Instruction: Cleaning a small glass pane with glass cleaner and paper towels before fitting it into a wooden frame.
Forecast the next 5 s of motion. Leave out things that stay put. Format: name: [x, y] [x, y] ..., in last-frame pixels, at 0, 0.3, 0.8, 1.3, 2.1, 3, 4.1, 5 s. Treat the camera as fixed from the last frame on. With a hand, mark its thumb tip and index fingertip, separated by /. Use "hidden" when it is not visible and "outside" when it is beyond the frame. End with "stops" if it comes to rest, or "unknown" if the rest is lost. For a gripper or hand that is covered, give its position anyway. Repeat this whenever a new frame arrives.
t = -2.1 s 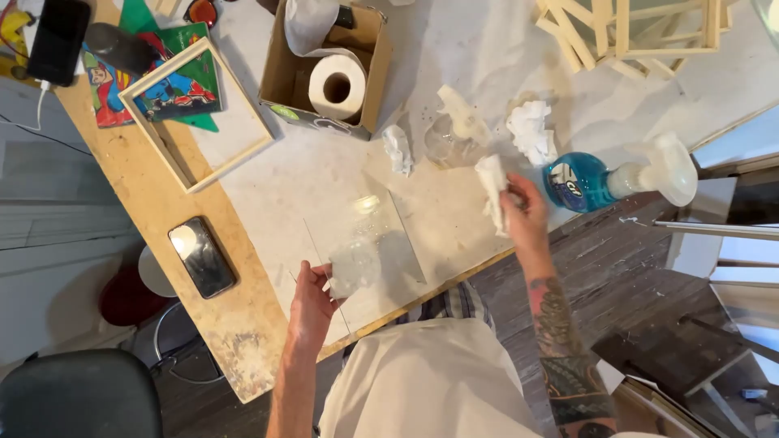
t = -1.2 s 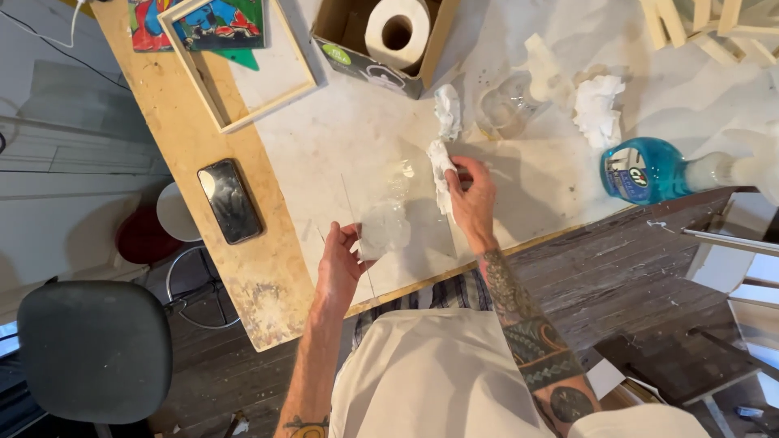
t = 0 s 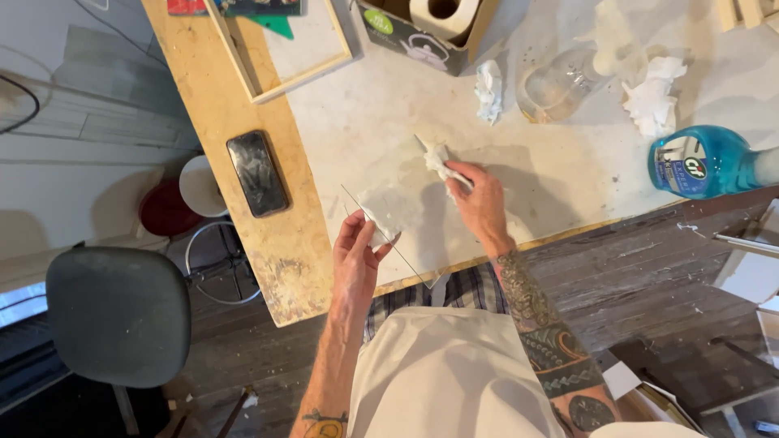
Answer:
crumpled white paper towel: [437, 163] [438, 170] [460, 184] [466, 196] [436, 199] [426, 128] [433, 148] [432, 150]
left hand: [368, 227]/[366, 216] [367, 226]/[363, 217] [362, 218]/[362, 213] [360, 214]/[359, 213] [358, 215]/[356, 214] [361, 222]/[362, 217] stops
right hand: [446, 181]/[445, 167] [447, 188]/[443, 174] [471, 196]/[465, 182] [477, 209]/[472, 195] [447, 217]/[443, 207] [436, 133]/[435, 115] [448, 170]/[435, 159] [440, 164]/[437, 149]

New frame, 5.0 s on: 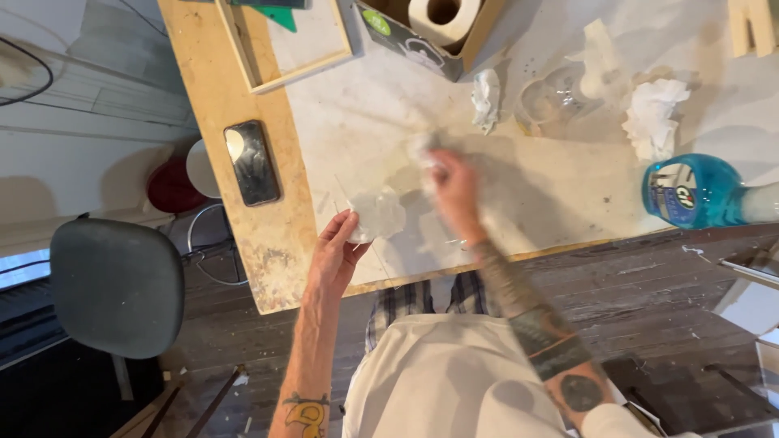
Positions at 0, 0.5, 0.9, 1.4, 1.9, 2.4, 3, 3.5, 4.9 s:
small clear glass pane: [403, 214] [400, 214] [405, 212] [408, 215] [410, 208] [329, 204] [175, 258] [168, 285] [146, 273]
crumpled white paper towel: [425, 152] [322, 200] [434, 166] [524, 232] [554, 170] [555, 183] [546, 176] outside [174, 404]
crumpled white paper towel wad: [375, 215] [357, 232] [377, 216] [347, 221] [364, 206] [258, 243] [119, 365] [115, 418] [108, 382]
left hand: [352, 216]/[354, 212] [353, 222]/[353, 217] [353, 218]/[355, 213] [341, 215]/[347, 210] [369, 208]/[359, 203] [256, 257]/[249, 240] [123, 400]/[100, 353] outside/[88, 405] [109, 423]/[90, 373]
right hand: [432, 167]/[430, 152] [334, 212]/[323, 194] [465, 200]/[450, 191] [542, 237]/[527, 225] [549, 195]/[553, 175] [559, 204]/[564, 186] [551, 193]/[546, 172] outside [274, 387]/[222, 375]

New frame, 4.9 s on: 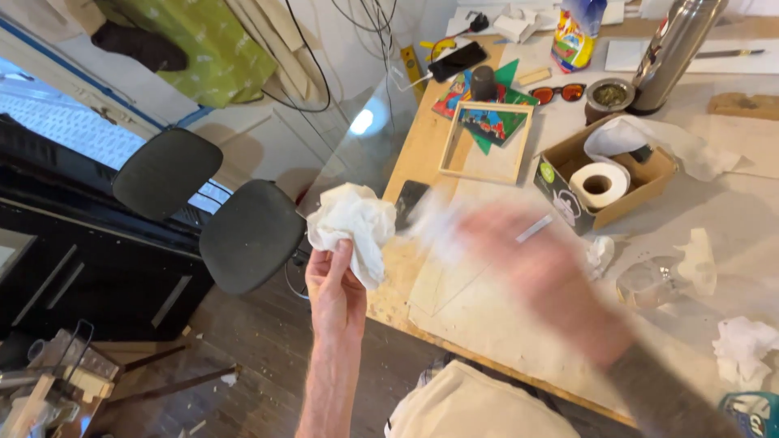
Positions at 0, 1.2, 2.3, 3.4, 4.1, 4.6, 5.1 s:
small clear glass pane: [408, 195] [412, 191] [448, 226] [524, 292] [511, 292] [501, 290] [499, 295]
crumpled white paper towel: [436, 224] [516, 215] [359, 211] [685, 346] [679, 336] stops
crumpled white paper towel wad: [352, 229] [351, 225] [346, 186] [514, 305] [470, 282] [462, 288] [452, 288]
clear spray bottle with white trigger: [661, 276] [661, 276] [661, 276] [661, 276] [663, 272] [658, 342] [608, 387]
left hand: [344, 243]/[343, 222] [344, 236]/[339, 212] [388, 245]/[382, 228] [504, 308]/[489, 307] [487, 305]/[476, 278] [484, 309]/[465, 290] [456, 300]/[457, 286]
right hand: [475, 242]/[460, 225] [566, 250]/[537, 223] [420, 215]/[402, 183] [637, 354]/[692, 344] [654, 248]/[657, 245] [647, 307]/[640, 309] [590, 354]/[585, 360]

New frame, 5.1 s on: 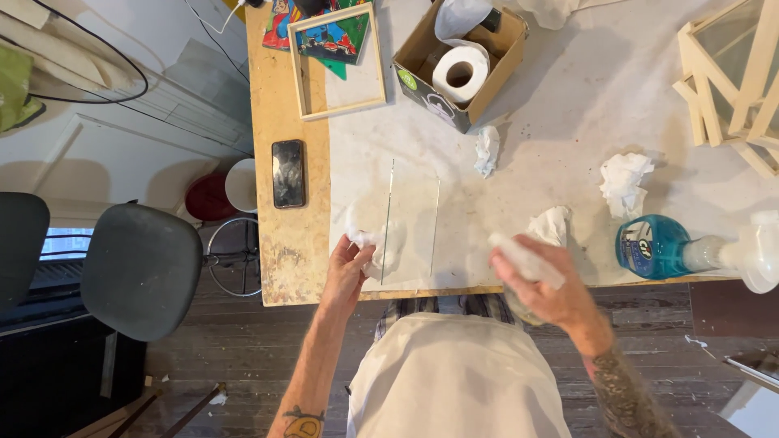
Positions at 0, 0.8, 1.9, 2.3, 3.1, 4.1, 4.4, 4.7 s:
small clear glass pane: [411, 225] [402, 226] [406, 227] [399, 223] [401, 222] [396, 221] stops
crumpled white paper towel: [549, 230] [549, 230] [549, 230] [525, 211] [312, 175] [383, 217] [440, 220] [354, 247]
crumpled white paper towel wad: [364, 240] [377, 247] [377, 234] [365, 228] [373, 210] [359, 235] [366, 233] [366, 226]
clear spray bottle with white trigger: [526, 277] [551, 302] [568, 146] [545, 147] stops
left hand: [373, 250]/[368, 235] [370, 250]/[372, 239] [362, 232]/[369, 226] [366, 233]/[365, 228] [363, 231]/[368, 224] [355, 238]/[360, 227] stops
right hand: [499, 262]/[497, 267] [520, 289]/[525, 304] [548, 138]/[564, 119] [541, 240]/[543, 225] [337, 207]/[330, 188] [383, 245]/[376, 227] [434, 252]/[430, 240] [363, 279]/[357, 260]

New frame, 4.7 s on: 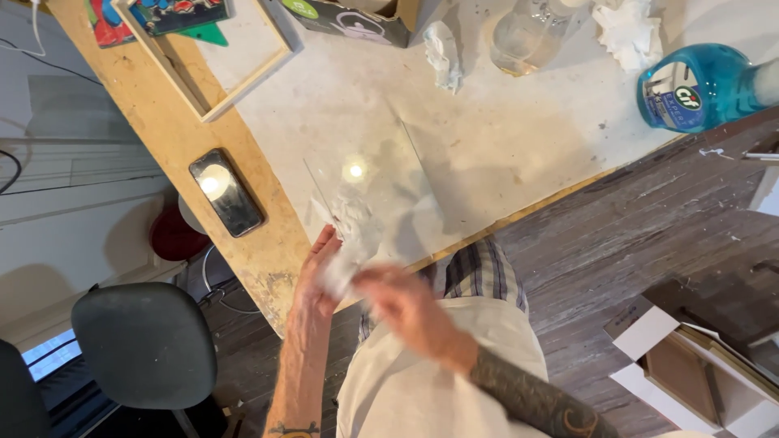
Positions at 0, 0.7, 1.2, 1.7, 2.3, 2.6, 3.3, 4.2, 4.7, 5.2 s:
small clear glass pane: [375, 197] [379, 202] [378, 204] [377, 203] [378, 201] [378, 204] [381, 205] [371, 161] [383, 178] [379, 165]
crumpled white paper towel: [346, 268] [422, 220] [426, 184] [436, 192] [371, 214] [424, 163] [268, 213] [421, 164] [446, 161] [460, 166]
crumpled white paper towel wad: [347, 221] [351, 228] [346, 226] [343, 226] [341, 230] [348, 229] hidden [322, 162] [327, 165] [297, 183]
left hand: [339, 236]/[336, 225] [335, 237]/[333, 226] [334, 238]/[334, 229] [335, 242]/[336, 230] [341, 246]/[340, 230] [339, 242]/[343, 223] [332, 238]/[336, 221] [311, 149]/[314, 146] [331, 163]/[326, 146] [315, 202]/[293, 178]
right hand: [374, 293]/[357, 276] [432, 230]/[434, 212] [430, 208]/[430, 198] [440, 222]/[430, 202] [387, 242]/[372, 219] [427, 197]/[417, 177] [316, 224]/[297, 201] [426, 183]/[420, 164] [453, 174]/[445, 160] [463, 175]/[461, 156]

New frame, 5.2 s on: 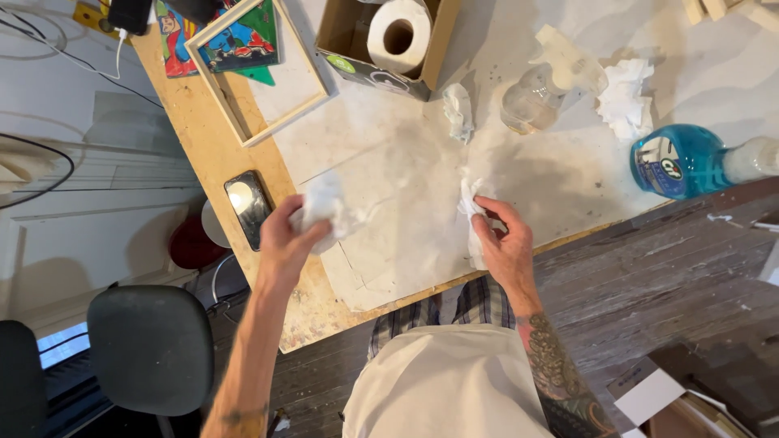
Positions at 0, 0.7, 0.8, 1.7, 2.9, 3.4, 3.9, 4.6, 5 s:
small clear glass pane: [399, 201] [382, 225] [382, 223] [371, 223] [361, 215] [369, 234] [371, 226] stops
crumpled white paper towel: [471, 209] [415, 210] [408, 220] [405, 201] [409, 166] [337, 174] [403, 153] [418, 198] [422, 207]
crumpled white paper towel wad: [326, 209] [364, 281] [356, 269] [346, 233] [320, 259] [336, 266] [337, 259] [334, 227] [335, 235]
left hand: [340, 227]/[324, 204] [385, 292]/[362, 270] [371, 289]/[360, 267] [320, 218]/[350, 222] [330, 261]/[318, 254] [346, 273]/[334, 268] [347, 268]/[335, 262] [327, 251]/[334, 238] [323, 251]/[336, 239]
right hand: [473, 217]/[473, 201] [413, 218]/[416, 194] [407, 222]/[407, 198] [412, 223]/[409, 204] [408, 188]/[406, 173] [348, 201]/[339, 189] [403, 178]/[399, 166] [422, 190]/[407, 183] [416, 197]/[391, 188]

